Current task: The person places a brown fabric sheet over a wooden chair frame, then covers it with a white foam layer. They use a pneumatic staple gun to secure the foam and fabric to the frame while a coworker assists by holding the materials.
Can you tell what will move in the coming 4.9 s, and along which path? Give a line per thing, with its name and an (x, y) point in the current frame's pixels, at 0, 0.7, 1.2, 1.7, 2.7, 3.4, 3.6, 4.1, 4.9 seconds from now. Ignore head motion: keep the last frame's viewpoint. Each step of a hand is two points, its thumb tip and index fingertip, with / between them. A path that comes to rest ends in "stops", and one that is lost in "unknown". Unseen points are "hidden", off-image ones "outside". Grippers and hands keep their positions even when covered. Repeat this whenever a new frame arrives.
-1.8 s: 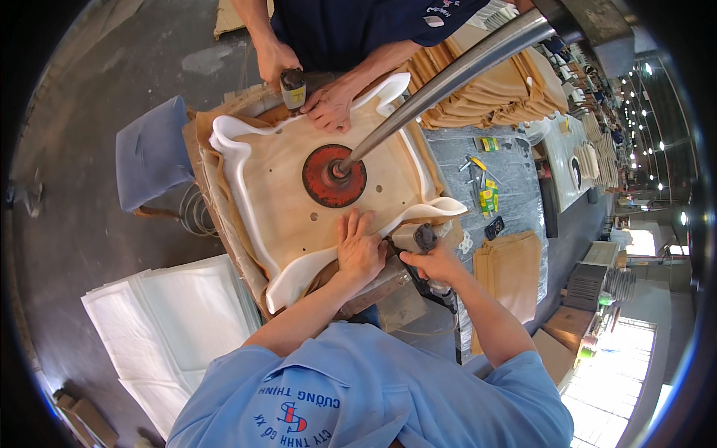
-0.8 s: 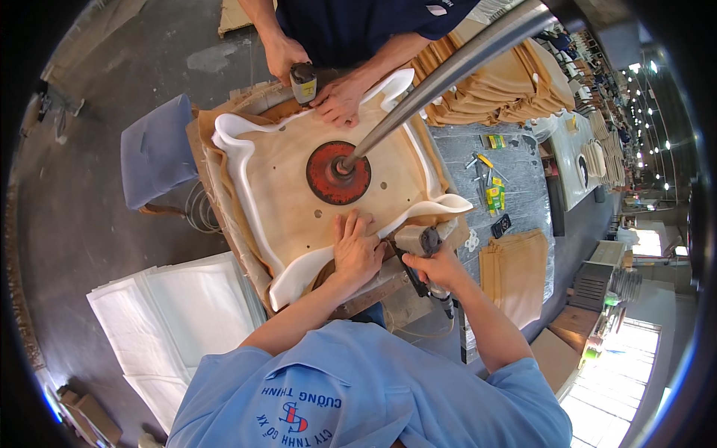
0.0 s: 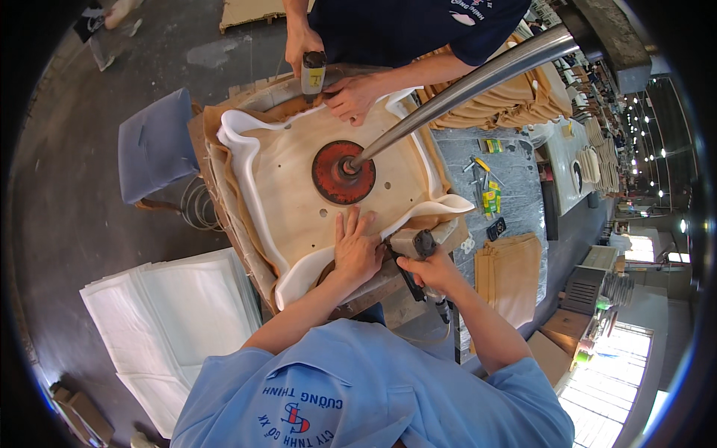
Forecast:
grey pneumatic staple gun: (416, 248) (410, 252) (410, 251) (409, 251) (396, 259) (394, 257) (396, 256) (386, 256) (383, 279)
left hand: (382, 248)/(378, 245) (376, 250)/(372, 247) (372, 253)/(367, 245) (368, 255)/(363, 250) (360, 252)/(358, 250) (357, 245)/(359, 244) (333, 247)/(341, 239) (325, 301)/(332, 290) (353, 310)/(354, 297)
right hand: (399, 260)/(400, 251) (394, 264)/(394, 251) (392, 260)/(395, 254) (389, 259)/(393, 255) (375, 272)/(382, 263) (372, 269)/(379, 269) (374, 268)/(380, 268) (364, 266)/(371, 266) (367, 289)/(383, 259)

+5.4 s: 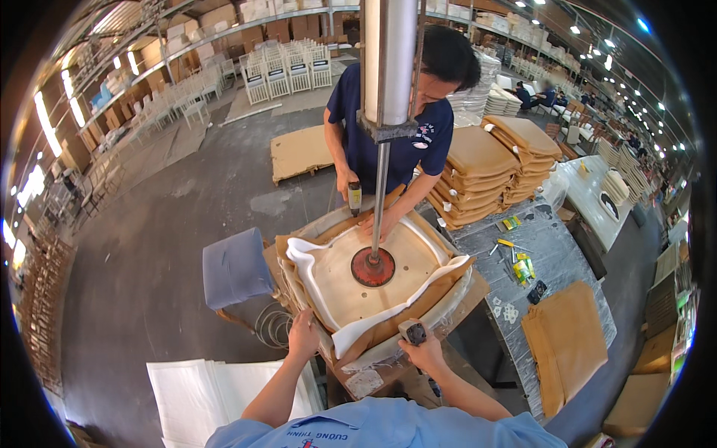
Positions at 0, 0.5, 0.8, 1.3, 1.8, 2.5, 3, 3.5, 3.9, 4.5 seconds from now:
grey pneumatic staple gun: (413, 333) (456, 325) (452, 358) (463, 338) (464, 328) (457, 306) (451, 301) (448, 298) (448, 299) (444, 308)
wooden chair seat with white foam and brown fabric: (371, 274) (379, 269) (379, 272) (376, 275) (377, 279) (385, 286) (390, 287) (384, 282) stops
left hand: (315, 321)/(312, 306) (350, 344)/(351, 329) (368, 358)/(376, 345) (390, 358)/(397, 341) (434, 322)/(430, 318) (432, 313)/(428, 312) (432, 312)/(428, 312) (411, 333)/(407, 326) (396, 342)/(391, 338) (395, 330)/(391, 332)
right hand: (400, 341)/(413, 319) (436, 329)/(454, 309) (434, 363)/(448, 337) (448, 342)/(458, 322) (451, 335)/(457, 314) (445, 314)/(447, 313) (440, 310)/(444, 311) (435, 308)/(442, 310) (433, 309)/(442, 308) (430, 317)/(437, 319)

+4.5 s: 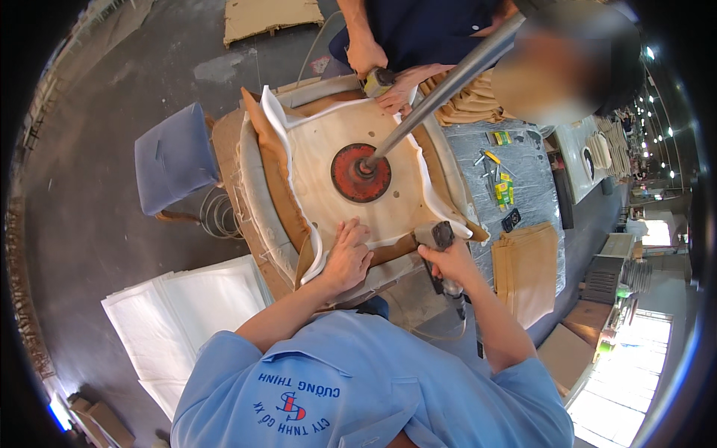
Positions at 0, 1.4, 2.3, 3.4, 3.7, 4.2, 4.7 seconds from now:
grey pneumatic staple gun: (436, 239) (450, 253) (447, 222) (436, 225) (431, 230) (428, 231) (422, 233)
left hand: (372, 255)/(365, 256) (410, 236)/(404, 226) (415, 228)/(414, 223) (404, 236)/(398, 231) (402, 237)/(396, 232) (394, 236)/(391, 231) (392, 236)/(391, 233)
right hand: (419, 249)/(425, 248) (433, 258)/(439, 239) (424, 232)/(429, 232) (415, 236)/(420, 234) (414, 239)/(418, 237) (411, 243)/(416, 241) (406, 246)/(411, 244)

